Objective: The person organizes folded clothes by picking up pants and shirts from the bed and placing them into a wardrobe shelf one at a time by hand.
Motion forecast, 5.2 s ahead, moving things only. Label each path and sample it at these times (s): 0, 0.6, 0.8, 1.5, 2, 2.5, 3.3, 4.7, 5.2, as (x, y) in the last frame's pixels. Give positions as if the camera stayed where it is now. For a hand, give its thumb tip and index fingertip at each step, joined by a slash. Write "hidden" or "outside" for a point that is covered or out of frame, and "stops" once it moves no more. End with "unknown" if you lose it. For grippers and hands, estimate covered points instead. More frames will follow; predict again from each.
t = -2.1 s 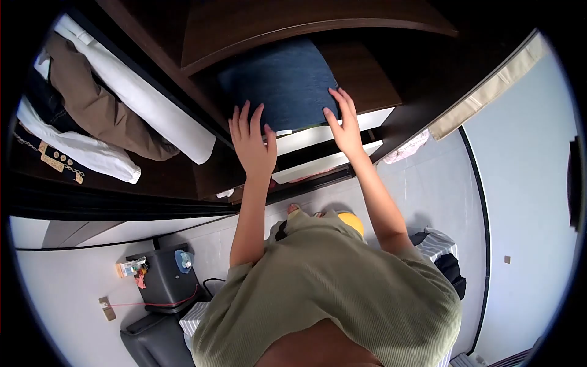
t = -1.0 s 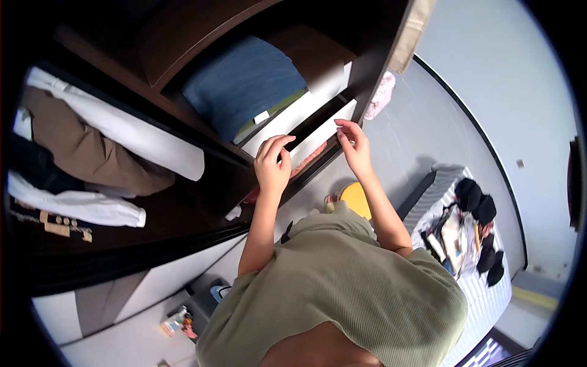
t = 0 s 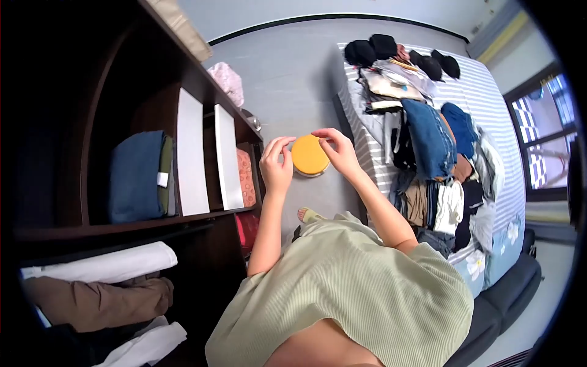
folded gray-blue jeans with elastic waist: (437, 243) (437, 243) (437, 243) (437, 243) (437, 243) (431, 254) (428, 263) (431, 203) (359, 166)
left hand: (285, 148)/(291, 139) (409, 198)/(419, 194) (432, 233)/(439, 231) (411, 256)/(414, 255) (407, 256)/(406, 252) (414, 258)/(411, 254) (418, 267)/(420, 252) (413, 233)/(408, 199) (338, 201)/(323, 168)
right hand: (321, 140)/(316, 133) (426, 209)/(425, 201) (439, 242)/(439, 237) (430, 276)/(432, 272) (435, 269)/(444, 268) (433, 268)/(442, 268) (427, 279)/(428, 277) (451, 233)/(457, 212) (399, 189)/(409, 165)

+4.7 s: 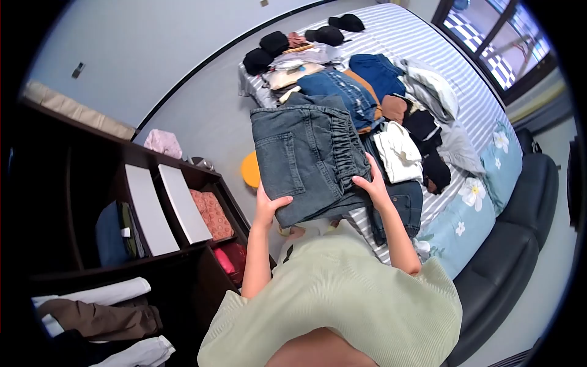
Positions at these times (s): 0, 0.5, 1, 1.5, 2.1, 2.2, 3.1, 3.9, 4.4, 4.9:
folded gray-blue jeans with elastic waist: (310, 161) (226, 165) (179, 176) (133, 188) (104, 213) (103, 219) (114, 238) stops
left hand: (292, 199)/(277, 170) (209, 201)/(197, 181) (170, 210)/(157, 199) (129, 213)/(118, 217) (110, 223)/(97, 241) (110, 228)/(98, 249) (99, 236)/(91, 234) (110, 249)/(104, 259) (106, 246)/(99, 251) (104, 240)/(100, 239)
right hand: (352, 179)/(362, 152) (260, 166)/(269, 139) (196, 165)/(205, 145) (139, 166)/(141, 153) (101, 186)/(99, 180) (99, 194)/(96, 188) (99, 222)/(97, 215) (109, 268)/(101, 267) (102, 261)/(97, 259) (104, 230)/(102, 231)

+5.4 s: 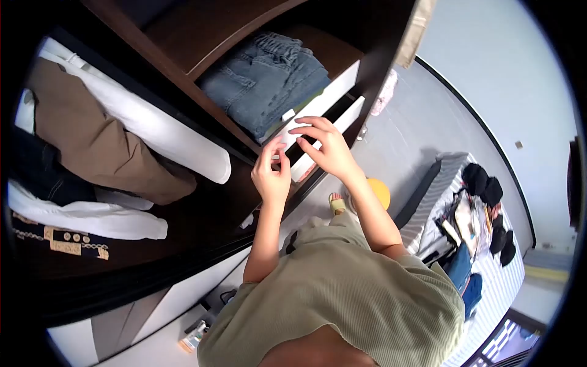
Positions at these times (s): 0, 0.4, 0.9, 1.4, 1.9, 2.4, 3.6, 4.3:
folded blue jeans with buttoned pocket: hidden hidden (362, 345) (362, 345) (362, 345) (362, 345) (355, 348) (343, 349)
left hand: (282, 151)/(280, 137) (324, 176)/(330, 163) (396, 224)/(407, 218) (404, 327)/(411, 326) (370, 366)/outside (359, 348)/(363, 347) (364, 345)/(365, 341) (344, 343)/(349, 337)
right hand: (302, 141)/(296, 132) (352, 186)/(349, 174) (401, 248)/(407, 236) (392, 336)/(401, 331) outside (334, 354)/(340, 354) (339, 342)/(329, 338) (323, 352)/(324, 348)

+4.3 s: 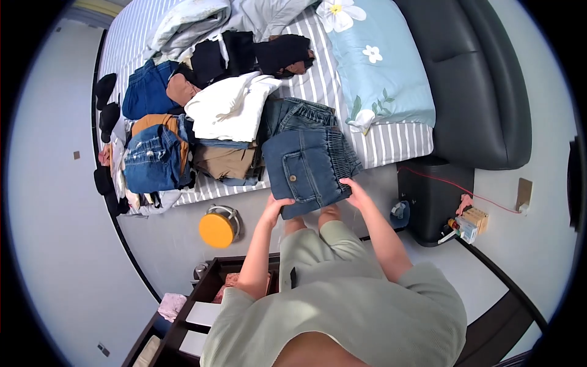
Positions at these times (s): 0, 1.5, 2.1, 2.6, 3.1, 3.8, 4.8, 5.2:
folded blue jeans with buttoned pocket: (309, 170) (197, 285) (190, 326) (188, 337) (176, 348) outside outside outside
left hand: (293, 202)/(288, 188) (232, 329)/(213, 316) (218, 360)/(200, 348) outside/(209, 361) (186, 355)/(197, 363) outside outside outside
right hand: (340, 180)/(337, 176) (204, 259)/(200, 252) (147, 286)/(160, 298) (170, 316)/(173, 312) (157, 333)/(159, 330) (170, 366)/(168, 362) outside outside

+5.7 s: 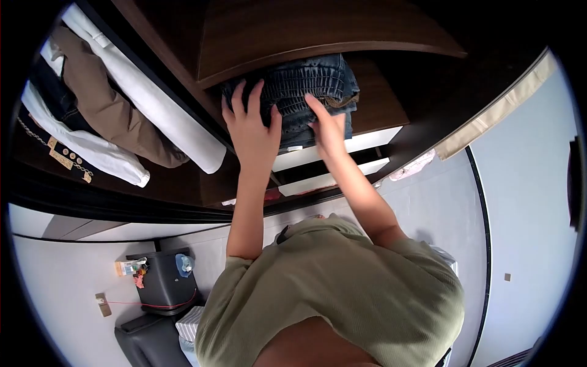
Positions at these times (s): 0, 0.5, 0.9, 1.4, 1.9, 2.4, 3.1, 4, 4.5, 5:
left hand: (274, 109)/(261, 85) (270, 111)/(262, 91) (278, 124)/(272, 100) (277, 169)/(289, 165) (284, 189)/(291, 184) (332, 233)/(341, 231) (352, 346)/(356, 347) (295, 361)/(295, 362) (264, 358)/(263, 359) (247, 345)/(246, 344)
right hand: (307, 99)/(318, 84) (313, 86)/(320, 60) (332, 83)/(341, 61) (332, 142)/(347, 121) (328, 204)/(341, 188) (353, 263)/(369, 251) (338, 365)/(350, 362) (272, 358)/(279, 361) (248, 359)/(253, 362) (239, 353)/(244, 357)

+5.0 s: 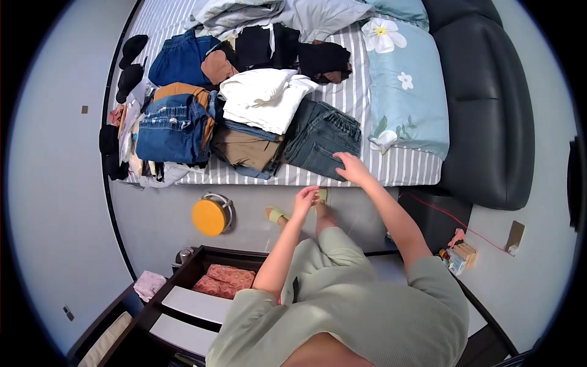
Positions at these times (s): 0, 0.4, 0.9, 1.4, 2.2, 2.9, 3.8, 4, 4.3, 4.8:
folded faded blue-green jeans: (322, 139) (322, 139) (321, 138) (326, 146) (321, 180) (222, 256) (163, 326) (161, 326) (150, 323) (143, 327)
left hand: (314, 191)/(317, 187) (318, 173)/(306, 170) (320, 170)/(311, 166) (322, 173)/(320, 168) (287, 199)/(292, 188) (207, 280)/(207, 255) (165, 340)/(164, 331) (170, 342)/(167, 330) (170, 344)/(166, 335) (160, 343)/(165, 344)
right hand: (337, 170)/(335, 155) (340, 132)/(343, 106) (338, 130)/(333, 112) (345, 137)/(341, 120) (366, 169)/(356, 171) (267, 237)/(254, 203) (168, 302)/(164, 286) (158, 299)/(157, 290) (140, 288)/(143, 284) (128, 291)/(133, 289)

